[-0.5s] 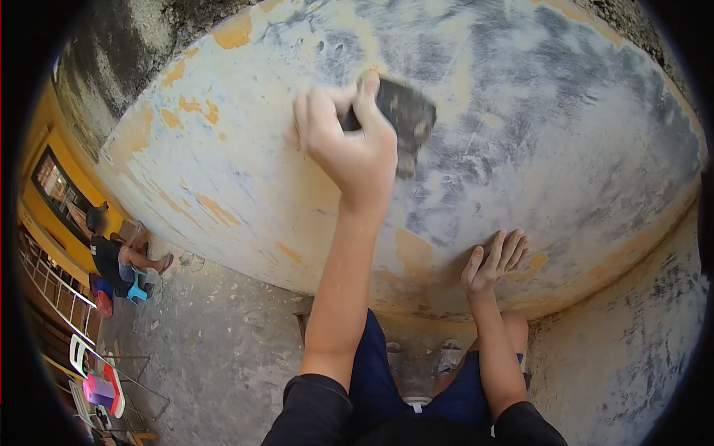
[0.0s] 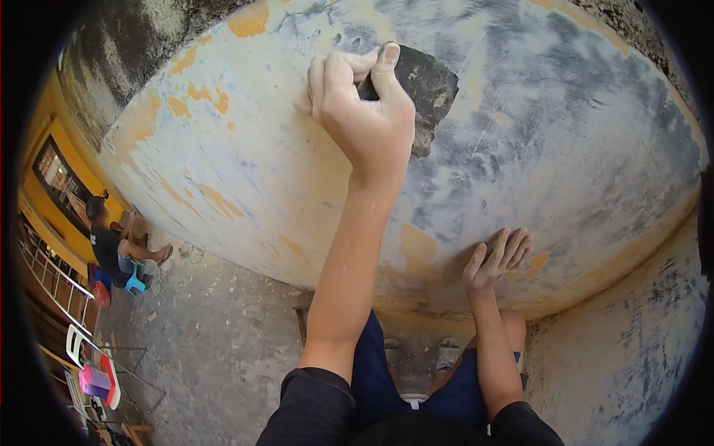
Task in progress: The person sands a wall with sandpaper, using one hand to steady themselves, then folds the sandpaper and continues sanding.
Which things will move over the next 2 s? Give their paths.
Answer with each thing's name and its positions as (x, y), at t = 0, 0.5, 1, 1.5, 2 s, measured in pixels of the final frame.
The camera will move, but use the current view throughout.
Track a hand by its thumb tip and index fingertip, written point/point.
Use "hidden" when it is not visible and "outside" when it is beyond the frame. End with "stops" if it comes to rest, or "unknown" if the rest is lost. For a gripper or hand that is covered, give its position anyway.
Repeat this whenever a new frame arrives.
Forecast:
dark sandpaper piece: (422, 91) (432, 116) (429, 128) (429, 99) (427, 98)
left hand: (390, 47)/(374, 76) (404, 82)/(390, 109) (400, 89)/(386, 113) (398, 50)/(378, 74) (397, 59)/(384, 87)

